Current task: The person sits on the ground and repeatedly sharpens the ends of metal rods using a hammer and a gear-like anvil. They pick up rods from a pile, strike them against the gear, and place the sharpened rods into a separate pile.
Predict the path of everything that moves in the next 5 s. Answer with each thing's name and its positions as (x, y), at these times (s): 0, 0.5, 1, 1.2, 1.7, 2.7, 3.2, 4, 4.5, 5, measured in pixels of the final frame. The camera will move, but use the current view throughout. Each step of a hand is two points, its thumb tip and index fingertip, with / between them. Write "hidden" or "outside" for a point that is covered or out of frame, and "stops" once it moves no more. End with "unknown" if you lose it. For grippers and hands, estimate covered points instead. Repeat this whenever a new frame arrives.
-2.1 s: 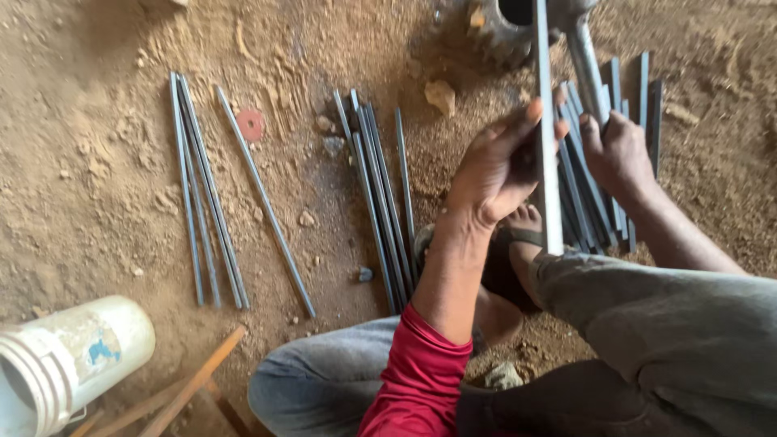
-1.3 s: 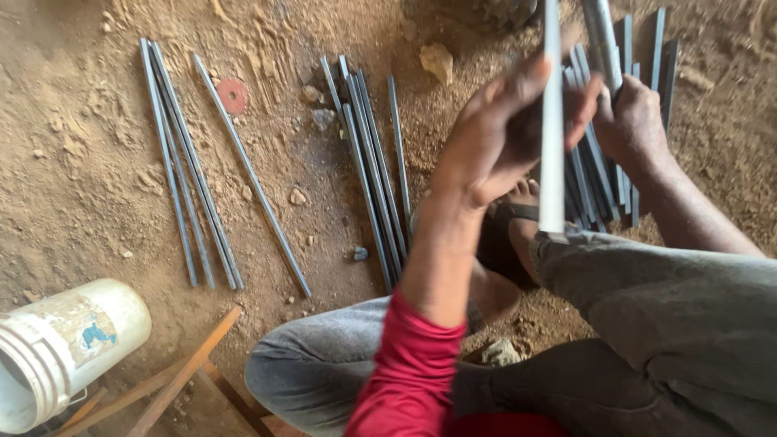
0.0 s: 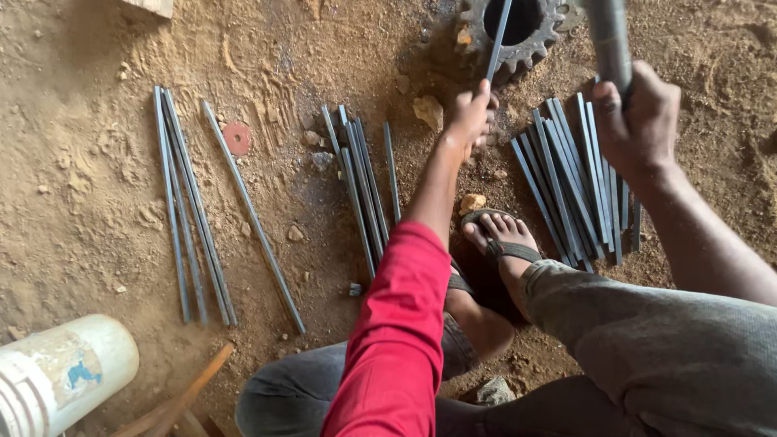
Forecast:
metal-handled hammer: (611, 42) (589, 64) (589, 55) (590, 51) (585, 64) (570, 106) (632, 63) (623, 1) outside (580, 18)
square steel rod: (493, 63) (503, 81) outside outside (510, 106) (527, 174) (476, 96) (480, 83) (474, 117) (480, 121)
left hand: (485, 80)/(496, 107) (486, 160)/(498, 169) outside outside (493, 135)/(514, 132) (494, 109)/(517, 107) (459, 145)/(465, 151) (447, 190)/(454, 196) (451, 184)/(461, 194) (457, 175)/(475, 182)
right hand: (598, 78)/(605, 103) (595, 119)/(597, 133) (594, 116)/(601, 133) (596, 111)/(605, 130) (592, 121)/(599, 142) (562, 132)/(569, 145) (607, 98)/(603, 113) (625, 28)/(616, 69) outside/(653, 34) (593, 68)/(604, 95)

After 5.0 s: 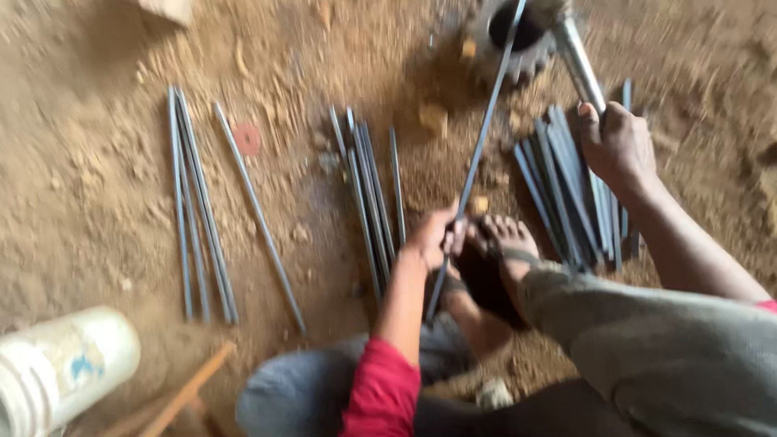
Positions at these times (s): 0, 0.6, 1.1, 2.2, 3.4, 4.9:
metal-handled hammer: (575, 58) (579, 106) (573, 116) (598, 78) (572, 117) (585, 67)
square steel rod: (478, 148) (560, 199) (545, 203) (463, 148) (530, 203) (478, 103)
left hand: (455, 198)/(472, 205) (527, 137)/(537, 98) (504, 125)/(530, 118) (443, 189)/(451, 199) (497, 119)/(525, 124) (454, 194)/(464, 194)
right hand: (586, 105)/(596, 130) (575, 151)/(581, 146) (557, 153)/(572, 143) (594, 106)/(598, 130) (561, 153)/(578, 155) (585, 114)/(592, 135)

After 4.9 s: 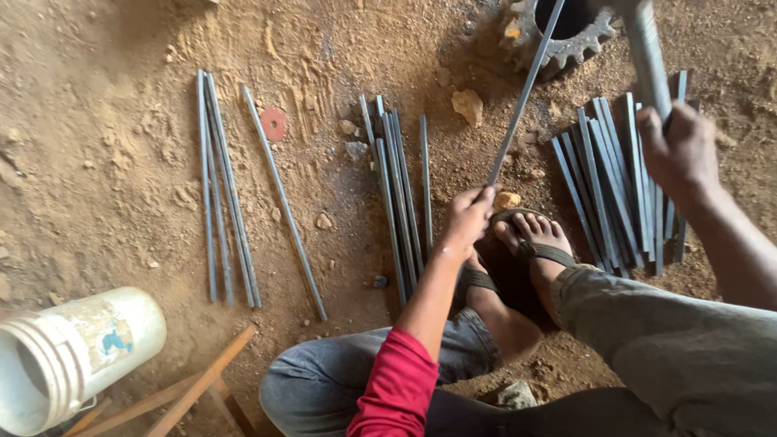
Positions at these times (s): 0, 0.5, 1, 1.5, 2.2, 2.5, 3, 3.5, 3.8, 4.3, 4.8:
metal-handled hammer: (648, 58) (622, 79) (625, 102) (626, 112) (739, 74) (654, 69) (634, 70) (646, 132) (646, 126) (640, 101) (640, 97)
square steel rod: (524, 95) (608, 168) (609, 176) (601, 180) (541, 89) (549, 80) (595, 51) (642, 69) (636, 62) (625, 42) (636, 36)
left hand: (491, 191)/(502, 192) (574, 114)/(601, 103) (569, 111)/(591, 98) (562, 111)/(591, 114) (543, 60)/(558, 78) (550, 59)/(562, 74) (586, 35)/(615, 32) (610, 72)/(636, 64) (607, 66)/(626, 61) (599, 42)/(618, 46) (610, 29)/(626, 47)
right hand: (646, 110)/(649, 133) (621, 142)/(633, 144) (615, 145)/(637, 149) (624, 142)/(636, 152) (720, 97)/(699, 117) (653, 95)/(671, 115) (639, 120)/(648, 136) (628, 124)/(642, 145) (627, 126)/(641, 140) stops

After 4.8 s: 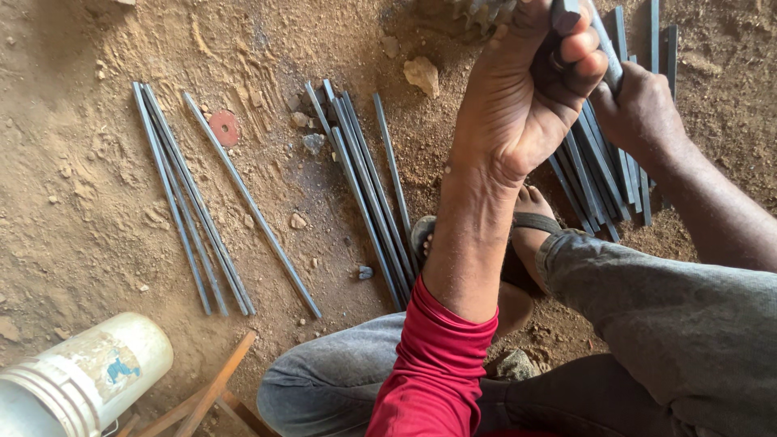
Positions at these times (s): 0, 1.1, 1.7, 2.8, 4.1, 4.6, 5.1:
metal-handled hammer: (606, 51) outside outside (623, 38) outside outside (627, 10)
square steel rod: (566, 15) outside (507, 20) (603, 122) (508, 63) (561, 89) (621, 121)
left hand: (533, 10)/(558, 28) outside/(511, 46) (485, 136)/(494, 171) (548, 23)/(583, 22) (491, 136)/(506, 144) (557, 83)/(577, 70) (557, 51)/(594, 30)
right hand: (595, 84)/(613, 93) (616, 48)/(621, 60) (631, 56)/(635, 69) (618, 72)/(626, 87) outside/(664, 21) (630, 52)/(644, 67) (623, 66)/(642, 78)

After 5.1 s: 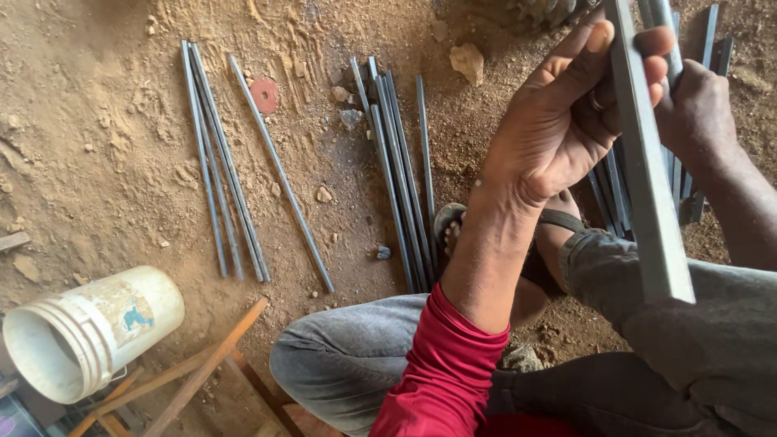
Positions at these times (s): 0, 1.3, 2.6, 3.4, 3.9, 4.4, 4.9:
metal-handled hammer: (662, 27) outside hidden outside outside outside outside
square steel rod: (639, 127) (532, 39) (416, 155) stops
square steel rod: (280, 172) (280, 172) (280, 172) (357, 82) (571, 60) (660, 37) (562, 5)
left hand: (585, 51)/(623, 35) (482, 153)/(494, 163) (349, 225)/(348, 226) (379, 162)/(387, 153) (558, 89)/(583, 85) outside outside/(584, 10)
right hand: (651, 81)/(668, 94) outside/(706, 29) (639, 55)/(643, 82) (678, 33)/(687, 60) (681, 32)/(682, 43) (658, 31)/(672, 46) (680, 15)/(687, 47)

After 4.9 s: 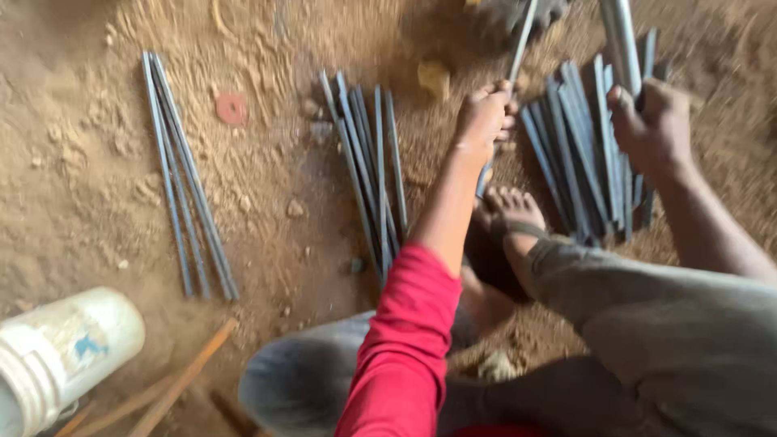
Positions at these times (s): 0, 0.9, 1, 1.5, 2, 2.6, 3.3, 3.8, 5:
metal-handled hammer: (620, 44) outside outside outside (604, 46) (613, 71) (662, 30) (640, 2) (607, 56)
square steel rod: (511, 79) (517, 46) (513, 52) (507, 61) (562, 98) (577, 135) (507, 59) (504, 68) (589, 139)
left hand: (517, 71)/(531, 82) (484, 134)/(492, 150) (476, 153)/(486, 165) (465, 184)/(473, 199) (540, 71)/(565, 74) (540, 74)/(571, 72) (490, 105)/(491, 111) (472, 170)/(472, 174) (552, 72)/(577, 64)
right hand: (613, 90)/(621, 116) (650, 27)/(649, 56) (648, 45)/(649, 70) (649, 33)/(649, 54) (611, 99)/(619, 108) (608, 103)/(620, 113) (639, 43)/(638, 68) (637, 35)/(649, 54) (596, 107)/(616, 118)

